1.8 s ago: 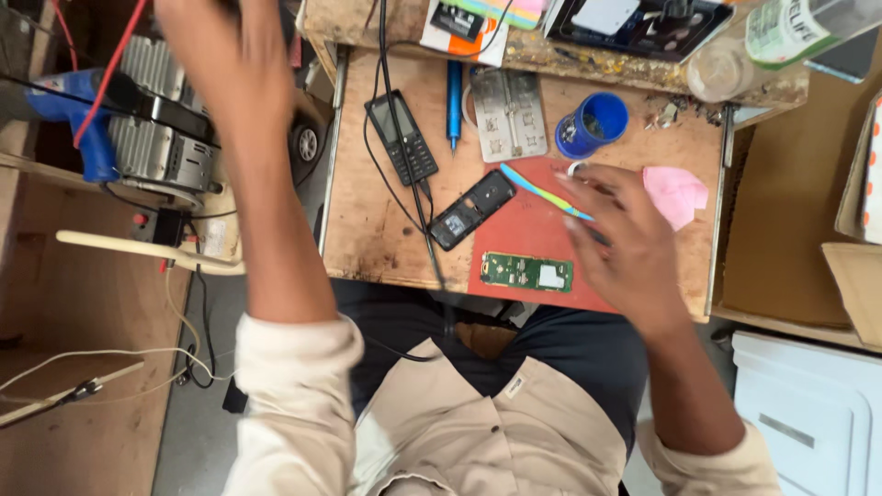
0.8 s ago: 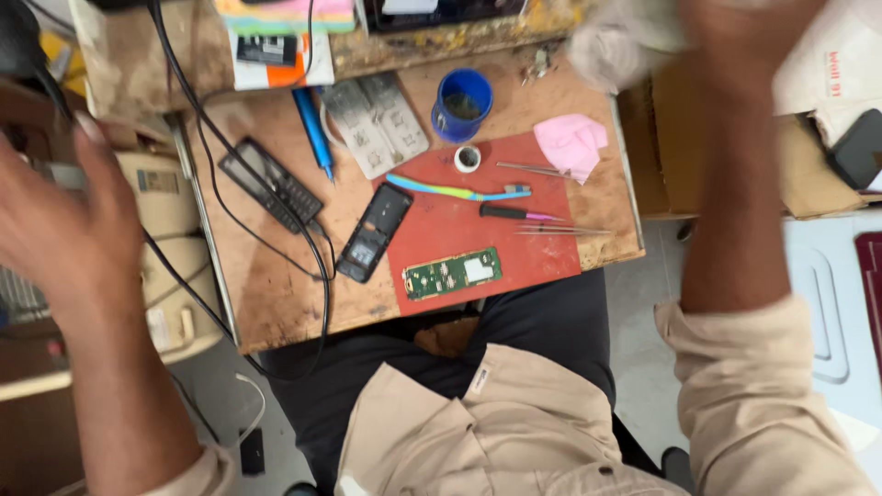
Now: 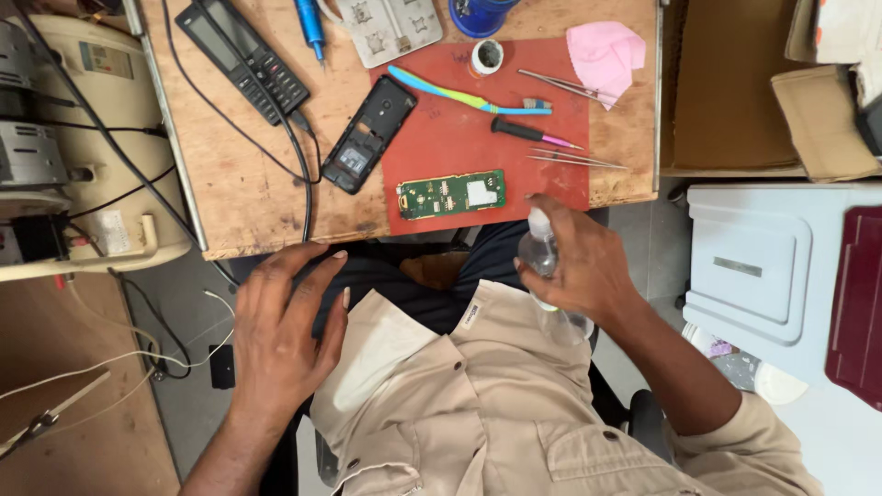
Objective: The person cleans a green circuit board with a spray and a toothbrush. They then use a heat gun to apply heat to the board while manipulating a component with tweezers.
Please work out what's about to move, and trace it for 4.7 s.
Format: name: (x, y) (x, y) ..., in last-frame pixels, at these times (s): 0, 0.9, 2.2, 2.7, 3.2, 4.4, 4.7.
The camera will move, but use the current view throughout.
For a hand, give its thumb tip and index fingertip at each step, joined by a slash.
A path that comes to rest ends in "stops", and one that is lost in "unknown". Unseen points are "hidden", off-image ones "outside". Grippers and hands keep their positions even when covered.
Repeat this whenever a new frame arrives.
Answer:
clear spray bottle: (550, 276) (526, 282) (554, 282) (557, 285) (551, 268) outside hidden
left hand: (340, 296)/(336, 255) (332, 314)/(328, 277) (341, 311)/(341, 275) (344, 309)/(344, 272) (346, 309)/(347, 272) (352, 294)/(351, 255) (354, 289)/(356, 252)
right hand: (519, 262)/(534, 195) (506, 265)/(504, 200) (530, 268)/(550, 208) (530, 271)/(548, 210) (528, 264)/(543, 201) (727, 3)/outside (706, 9)/outside

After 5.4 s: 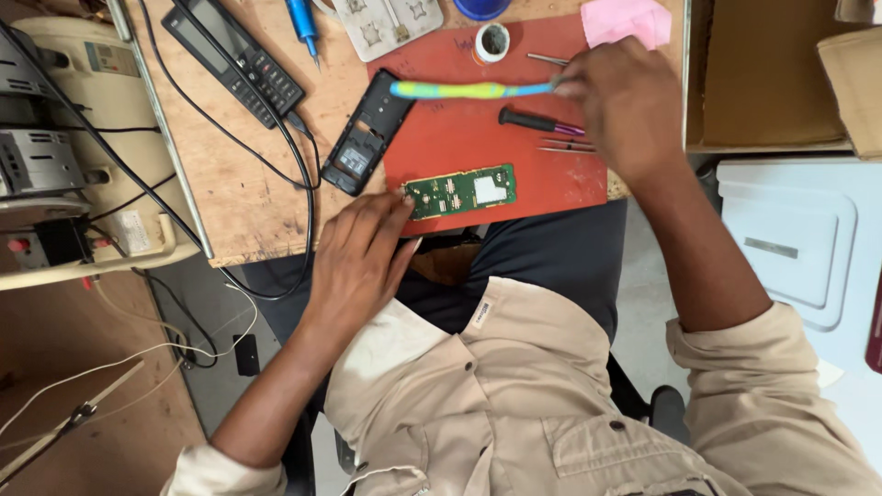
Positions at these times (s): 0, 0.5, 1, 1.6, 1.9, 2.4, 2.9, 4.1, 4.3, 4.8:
blue and green toothbrush: (482, 91) (572, 309) (577, 223) (541, 179) (545, 171) (565, 182) (531, 240) (534, 228) (530, 228) (527, 252)
left hand: (410, 243)/(404, 200) (429, 228)/(413, 177) (430, 229)/(414, 180) (432, 228)/(404, 171) (430, 228)/(409, 180) (434, 226)/(416, 186) (434, 228)/(415, 191) (438, 226)/(411, 194) (434, 226)/(408, 199) (433, 221)/(409, 190)
right hand: (571, 90)/(575, 82) (594, 288)/(603, 278) (573, 232)/(549, 207) (547, 181)/(517, 178) (537, 176)/(508, 173) (563, 191)/(539, 176) (520, 232)/(521, 215) (523, 221)/(524, 209) (522, 227)/(523, 213) (514, 236)/(514, 221)

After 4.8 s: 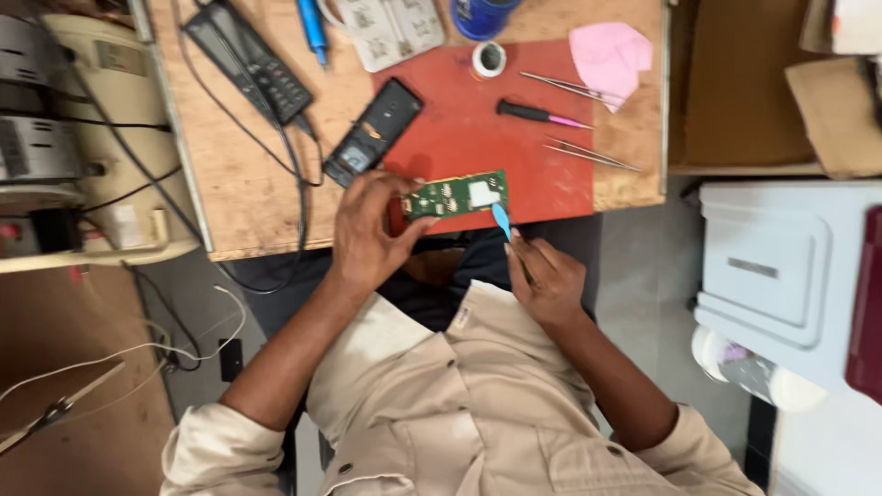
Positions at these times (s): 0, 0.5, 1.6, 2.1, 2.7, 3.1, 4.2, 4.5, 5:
blue and green toothbrush: (518, 255) (527, 215) (499, 153) (516, 153) (506, 162) (494, 168) (520, 195) (517, 187) (542, 203)
left hand: (431, 217)/(410, 184) (432, 217)/(410, 179) (429, 219)/(409, 186) (433, 223)/(408, 188) (435, 225)/(411, 189) (432, 229)/(408, 164) (427, 220)/(405, 171) (427, 218)/(407, 174) (425, 219)/(404, 164)
right hand: (508, 236)/(509, 221) (521, 217)/(505, 210) (492, 171)/(477, 176) (492, 179)/(472, 179) (488, 176)/(477, 176) (478, 186)/(462, 187) (501, 203)/(481, 193) (505, 193)/(485, 187) (524, 213)/(502, 206)

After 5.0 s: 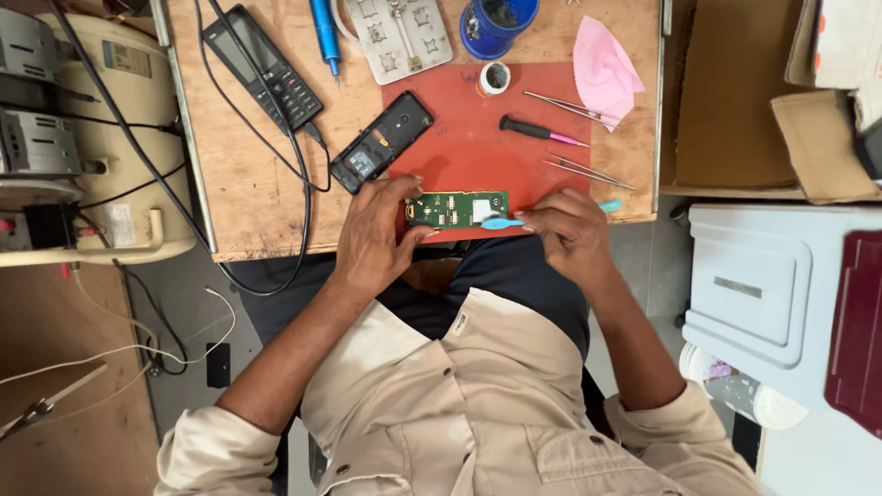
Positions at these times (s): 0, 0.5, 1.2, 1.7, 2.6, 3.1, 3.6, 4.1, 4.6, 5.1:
blue and green toothbrush: (549, 216) (528, 218) (532, 193) (525, 185) (556, 197) (575, 196) (550, 242) (548, 222) (565, 219) (502, 242)
left hand: (437, 228)/(419, 175) (438, 231)/(427, 181) (436, 231)/(426, 182) (438, 229)/(426, 182) (436, 229)/(423, 188) (436, 231)/(423, 190) (435, 230)/(422, 192) (437, 232)/(426, 197) (435, 232)/(424, 204) (437, 233)/(425, 209)
right hand: (531, 225)/(510, 218) (526, 220)/(510, 216) (530, 202)/(509, 201) (513, 201)/(490, 197) (534, 194)/(517, 184) (550, 195)/(533, 185) (543, 230)/(537, 220) (542, 232)/(527, 224) (544, 221)/(528, 215) (495, 232)/(503, 231)

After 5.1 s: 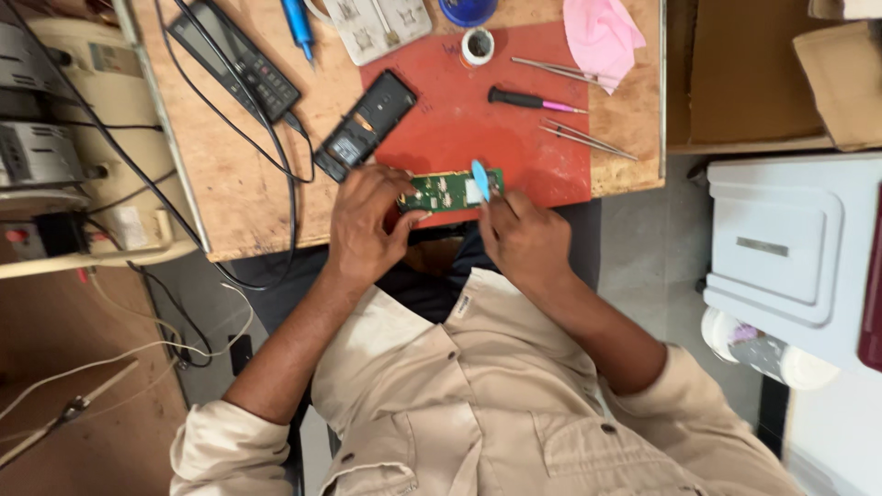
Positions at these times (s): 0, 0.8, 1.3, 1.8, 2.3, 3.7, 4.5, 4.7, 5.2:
blue and green toothbrush: (495, 218) (508, 221) (517, 247) (527, 217) (505, 206) (464, 236) (518, 208) (560, 147) (553, 128)
left hand: (424, 213)/(409, 189) (426, 212)/(399, 204) (423, 211)/(392, 209) (424, 212)/(394, 211) (427, 209)/(393, 209) (427, 211)/(395, 208) (425, 216)/(408, 201) (414, 223)/(388, 189) (33, 24)/outside
right hand: (486, 207)/(495, 206) (500, 202)/(507, 199) (503, 221)/(509, 211) (508, 219)/(503, 207) (495, 205)/(484, 198) (449, 211)/(458, 208) (499, 197)/(505, 198) (537, 140)/(546, 116) (545, 132)/(548, 93)

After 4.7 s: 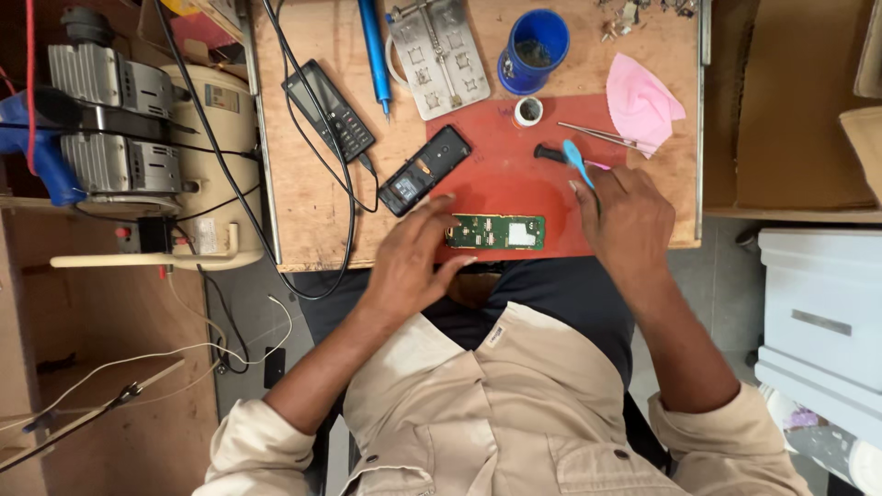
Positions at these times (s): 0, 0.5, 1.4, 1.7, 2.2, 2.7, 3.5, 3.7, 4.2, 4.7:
blue and green toothbrush: (597, 197) (592, 180) (575, 158) stops
green circuit board: (495, 231) (486, 220) (486, 220) (486, 220) (486, 220) (488, 212) stops
black heat gun: hidden hidden (636, 284) (642, 346) (620, 345) (604, 336) (599, 329) (598, 329) (595, 328) (590, 328)
left hand: (462, 250)/(443, 218) (194, 72)/(113, 33) (612, 441)/(608, 396) (526, 334)/(526, 312) (446, 245)/(430, 189) stops
right hand: (577, 190)/(586, 170) (584, 183)/(589, 151) (589, 276)/(615, 261) (601, 324)/(632, 298) (580, 324)/(601, 293) (564, 313)/(585, 281) (558, 310)/(579, 277) (558, 310)/(578, 279) (556, 310)/(573, 278) (549, 310)/(568, 278)

